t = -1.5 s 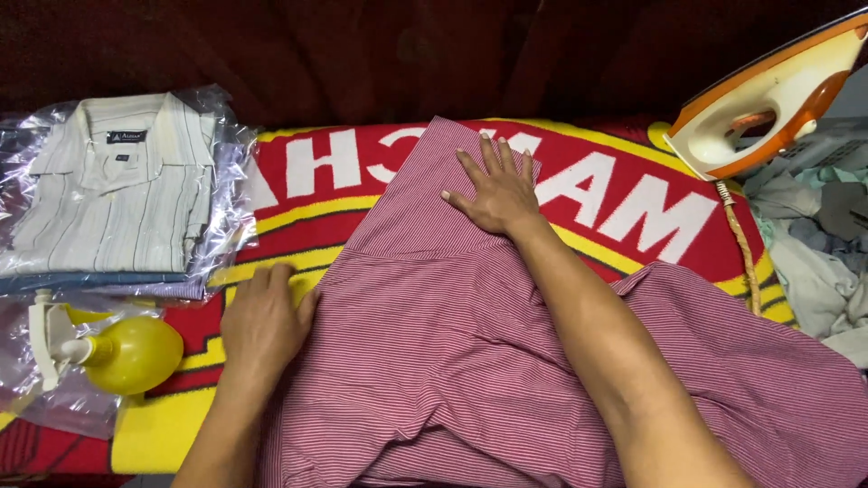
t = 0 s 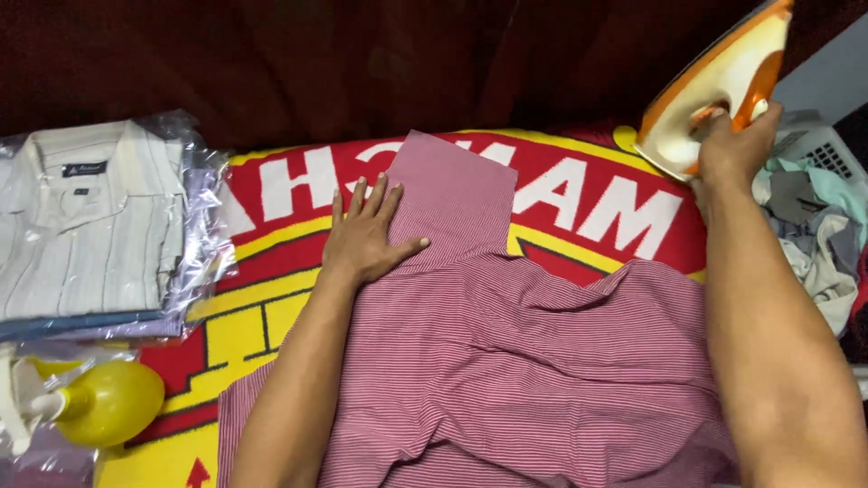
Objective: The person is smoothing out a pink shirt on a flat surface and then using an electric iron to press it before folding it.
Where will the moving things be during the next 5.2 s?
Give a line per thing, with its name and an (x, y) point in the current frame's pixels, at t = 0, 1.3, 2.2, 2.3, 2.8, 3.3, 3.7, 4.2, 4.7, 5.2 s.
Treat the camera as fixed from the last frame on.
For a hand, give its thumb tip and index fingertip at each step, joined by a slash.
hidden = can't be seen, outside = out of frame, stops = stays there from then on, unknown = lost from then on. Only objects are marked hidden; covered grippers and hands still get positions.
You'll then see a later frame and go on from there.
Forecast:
pink striped shirt: (502, 352) (448, 355) (457, 366) (458, 364) (460, 356) (459, 364) (458, 364) (456, 362) (463, 367) (461, 368)
orange and white electric iron: (712, 95) (449, 167) (509, 201) (507, 199) (481, 178) (465, 220) (417, 229) (400, 229) (488, 209) (477, 237)
left hand: (430, 244)/(399, 187) (366, 287)/(323, 239) (360, 288)/(316, 242) (361, 286)/(317, 242) (363, 286)/(320, 241) (338, 291)/(317, 261) (320, 292)/(310, 297) (315, 293)/(306, 299) (314, 293)/(309, 302) (302, 299)/(289, 298)
right hand: (720, 118)/(750, 100) (430, 135)/(442, 136) (475, 191)/(506, 170) (469, 192)/(504, 172) (447, 172)/(478, 151) (426, 229)/(450, 197) (385, 247)/(400, 212) (361, 252)/(377, 211) (449, 222)/(478, 188) (421, 241)/(470, 203)

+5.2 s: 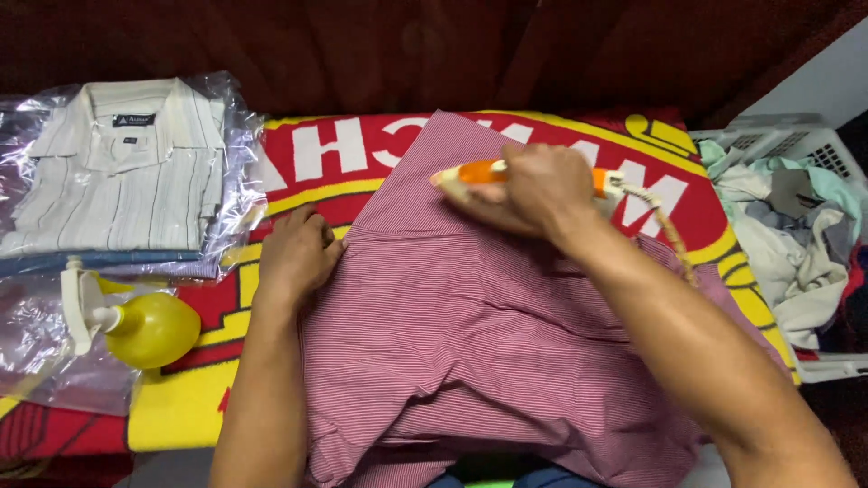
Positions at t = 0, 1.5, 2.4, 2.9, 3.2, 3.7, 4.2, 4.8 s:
pink striped shirt: (481, 325) (493, 361) (486, 373) (493, 331) (504, 333) (497, 324) (484, 324) (489, 343)
orange and white electric iron: (522, 190) (408, 276) (417, 275) (557, 249) (553, 238) (535, 194) (484, 258) (465, 267)
left hand: (342, 245)/(328, 245) (280, 276)/(274, 262) (281, 278)/(275, 265) (307, 284)/(293, 271) (480, 388)/(481, 330) (484, 397)/(471, 360) (564, 448)/(583, 367) (395, 192)/(376, 187)
right hand: (464, 195)/(511, 166) (354, 285)/(386, 267) (369, 286)/(397, 267) (504, 226)/(547, 219) (497, 221)/(554, 200) (475, 192)/(533, 165) (436, 279)/(467, 240) (425, 291)/(447, 254)

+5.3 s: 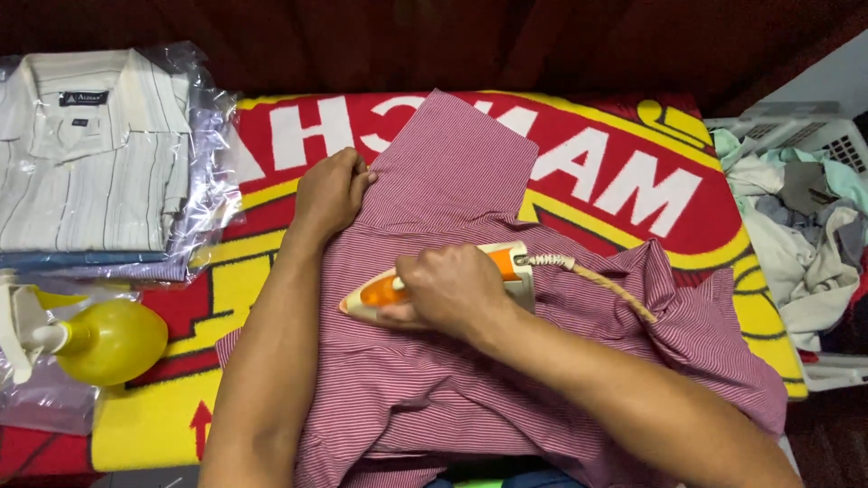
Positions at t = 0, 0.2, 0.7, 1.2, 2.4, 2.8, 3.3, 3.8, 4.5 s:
pink striped shirt: (475, 359) (481, 340) (478, 344) (479, 352) (478, 357) (478, 287) (483, 315) (480, 300) (499, 336)
orange and white electric iron: (437, 289) (475, 259) (476, 266) (465, 267) (543, 146) (554, 128) (589, 128) (613, 145) (598, 149)
left hand: (370, 179)/(357, 177) (368, 174)/(355, 175) (369, 178)/(357, 176) (365, 178)/(355, 175) (497, 339)/(522, 332) (515, 342)/(535, 335) (517, 261)/(513, 208) (511, 168)/(506, 130) (513, 299)/(516, 277)
right hand: (387, 311)/(420, 278) (419, 277)/(455, 245) (420, 280)/(456, 250) (403, 267)/(451, 248) (489, 123)/(546, 115) (500, 102)/(556, 91) (535, 100)/(598, 102) (568, 120)/(620, 111) (551, 134)/(607, 119)

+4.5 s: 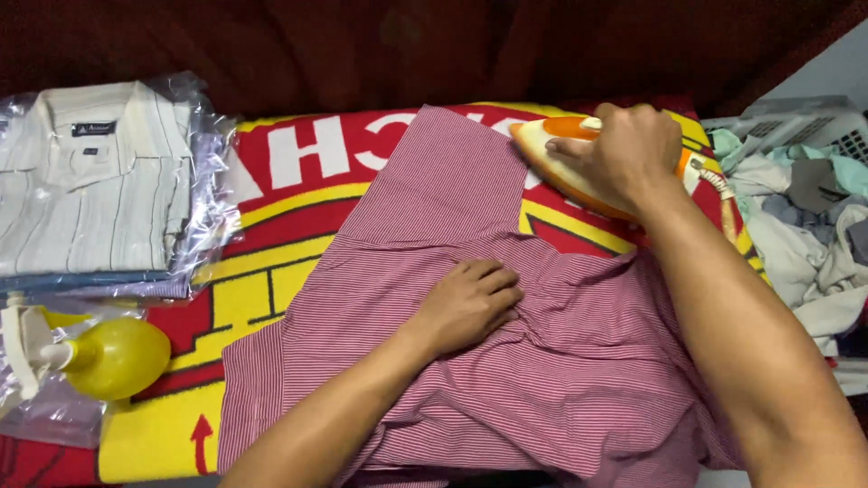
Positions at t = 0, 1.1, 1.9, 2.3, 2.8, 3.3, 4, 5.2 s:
pink striped shirt: (502, 352) (485, 363) (459, 339) (451, 330) (456, 333) (465, 341) (463, 363) (482, 330)
orange and white electric iron: (599, 163) (563, 149) (439, 200) (458, 147) (532, 151) (570, 211) (456, 306) (720, 179)
left hand: (515, 314)/(518, 292) (516, 318)/(518, 308) (336, 188)/(331, 219) (358, 210)/(344, 220) (358, 211)/(342, 227) (358, 211)/(342, 218) (365, 201)/(347, 204) (358, 192)/(341, 204)
right hand: (551, 148)/(608, 133) (516, 134)/(574, 114) (402, 216)/(439, 182) (415, 139)/(472, 120) (498, 128)/(556, 117) (542, 184)/(619, 171) (427, 338)/(451, 298) (740, 134)/(768, 155)

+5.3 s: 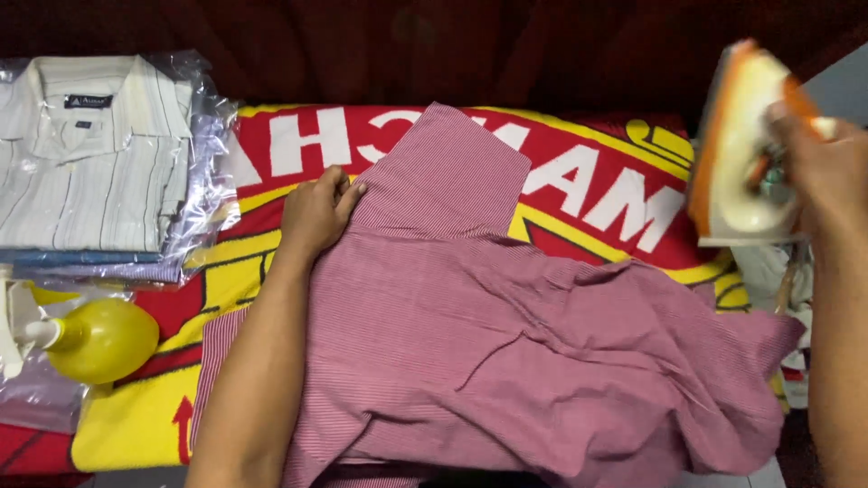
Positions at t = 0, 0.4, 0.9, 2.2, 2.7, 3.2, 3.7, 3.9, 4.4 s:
pink striped shirt: (488, 332) (492, 316) (489, 318) (567, 407) (488, 170) (483, 232) (448, 232) (451, 247) (434, 226)
orange and white electric iron: (753, 149) (730, 99) (745, 100) stops
left hand: (363, 185)/(344, 196) (367, 183)/(350, 193) (365, 179)/(347, 188) (210, 288)/(252, 258) outside (382, 201)/(354, 130) (475, 354)/(477, 333) (480, 328)/(470, 323) (428, 294)/(434, 279)
right hand: (779, 113)/(785, 141) (801, 87)/(781, 86) (728, 170)/(751, 166) unknown

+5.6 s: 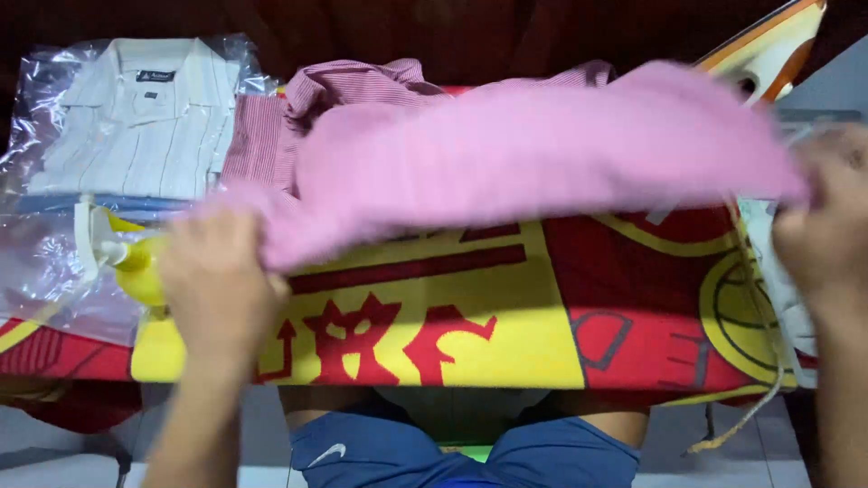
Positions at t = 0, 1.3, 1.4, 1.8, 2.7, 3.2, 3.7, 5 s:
pink striped shirt: (488, 156) (473, 238) (476, 240) (473, 232) (475, 241) (473, 220) (475, 164) (486, 201)
left hand: (255, 260)/(250, 227) (279, 269)/(220, 263) (284, 253)/(236, 247) (247, 276)/(225, 257) (281, 441)/(293, 397) (173, 316)/(209, 268) (271, 212)/(247, 181) (250, 294)/(235, 280)
right hand: (784, 221)/(773, 197) (704, 241)/(722, 225) (682, 224)/(714, 226) (697, 230)/(724, 241) (715, 385)/(699, 338) (794, 250)/(790, 242) (730, 213)/(755, 199) (805, 240)/(816, 234)

